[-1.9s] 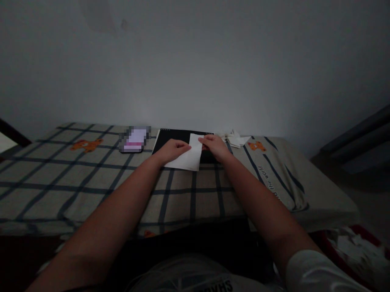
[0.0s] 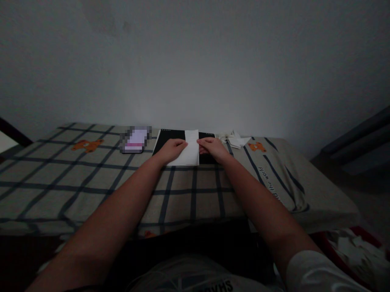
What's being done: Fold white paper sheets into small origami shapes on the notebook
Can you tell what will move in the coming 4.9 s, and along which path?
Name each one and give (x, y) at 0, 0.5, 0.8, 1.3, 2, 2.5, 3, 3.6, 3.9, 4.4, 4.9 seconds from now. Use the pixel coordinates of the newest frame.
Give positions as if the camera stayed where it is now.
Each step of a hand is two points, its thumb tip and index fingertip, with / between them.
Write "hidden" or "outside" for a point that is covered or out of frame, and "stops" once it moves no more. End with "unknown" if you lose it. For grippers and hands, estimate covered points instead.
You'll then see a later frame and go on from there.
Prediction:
white folded paper sheet: (190, 152) (190, 152) (191, 153) (191, 150) (190, 147) (189, 146) (189, 144) (187, 142) (187, 142) (191, 149) (193, 150)
left hand: (188, 144)/(188, 149) (189, 144)/(189, 149) (189, 145)/(189, 150) (189, 144)/(188, 147) (188, 143)/(186, 147) (187, 141)/(185, 145) (185, 140)/(184, 143) (183, 138)/(183, 141) (183, 138)/(183, 141) (189, 143)/(188, 146) (189, 143)/(189, 146)
right hand: (197, 141)/(197, 144) (198, 141)/(198, 145) (197, 142)/(198, 145) (198, 142)/(199, 145) (196, 144)/(196, 145) (196, 145)/(195, 146) (196, 146)/(195, 147) (195, 149)/(195, 147) (196, 151)/(194, 147) (197, 143)/(197, 145) (196, 145)/(198, 148)

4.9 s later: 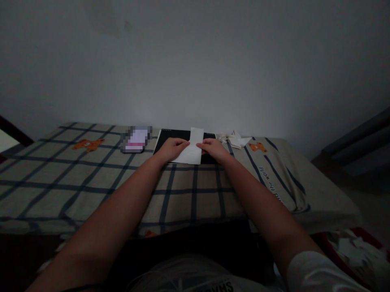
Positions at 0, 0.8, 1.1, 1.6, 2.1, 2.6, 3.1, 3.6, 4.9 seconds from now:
right hand: (197, 145)/(199, 148) (196, 146)/(200, 148) (197, 143)/(197, 146) (197, 142)/(199, 147) (199, 141)/(199, 143) (198, 141)/(200, 144) (200, 139)/(201, 142) (202, 136)/(201, 142) (196, 146)/(195, 146)

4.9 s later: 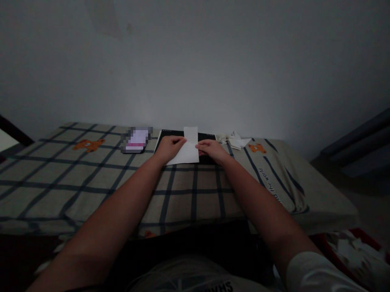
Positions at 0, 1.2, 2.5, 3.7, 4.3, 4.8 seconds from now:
white folded paper sheet: (189, 150) (188, 145) (189, 141) (190, 151) stops
left hand: (186, 140)/(187, 142) (183, 136)/(183, 137) (185, 140)/(182, 144) (186, 142)/(186, 143) (193, 156)/(195, 152) (196, 161)/(197, 148)
right hand: (196, 147)/(196, 147) (195, 150)/(195, 150) (196, 153)/(197, 152) (198, 145)/(198, 147) (198, 150)/(200, 145) (197, 156)/(197, 145)

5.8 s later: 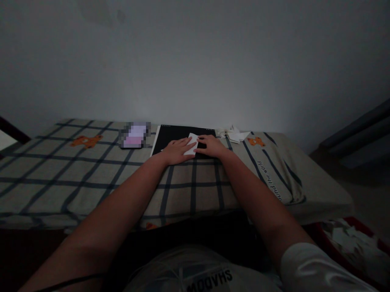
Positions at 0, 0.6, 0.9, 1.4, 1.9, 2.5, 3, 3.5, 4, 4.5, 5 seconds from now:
left hand: (194, 155)/(196, 143) (193, 153)/(196, 143) (189, 151)/(194, 144) (187, 148)/(191, 140) (186, 148)/(191, 141) unknown
right hand: (195, 151)/(196, 141) (192, 152)/(195, 141) (195, 147)/(197, 143) (196, 147)/(191, 141) (194, 147)/(191, 141) (194, 145)/(197, 146) (192, 147)/(195, 148) (201, 142)/(202, 143) (203, 141)/(203, 142) (194, 146)/(196, 147) (191, 147)/(193, 148)

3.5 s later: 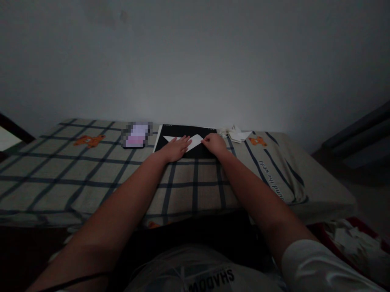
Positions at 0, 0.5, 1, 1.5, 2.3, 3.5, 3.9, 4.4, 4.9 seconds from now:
white folded paper sheet: (190, 144) (191, 143) (190, 143) (190, 140) (189, 142) (190, 151) stops
right hand: (202, 141)/(204, 142) (204, 140)/(205, 142) (195, 145)/(197, 147) (193, 147)/(195, 147) (189, 153)/(192, 155) (201, 144)/(193, 139) (201, 140)/(197, 141) (200, 142)/(196, 142) (199, 145)/(193, 144)

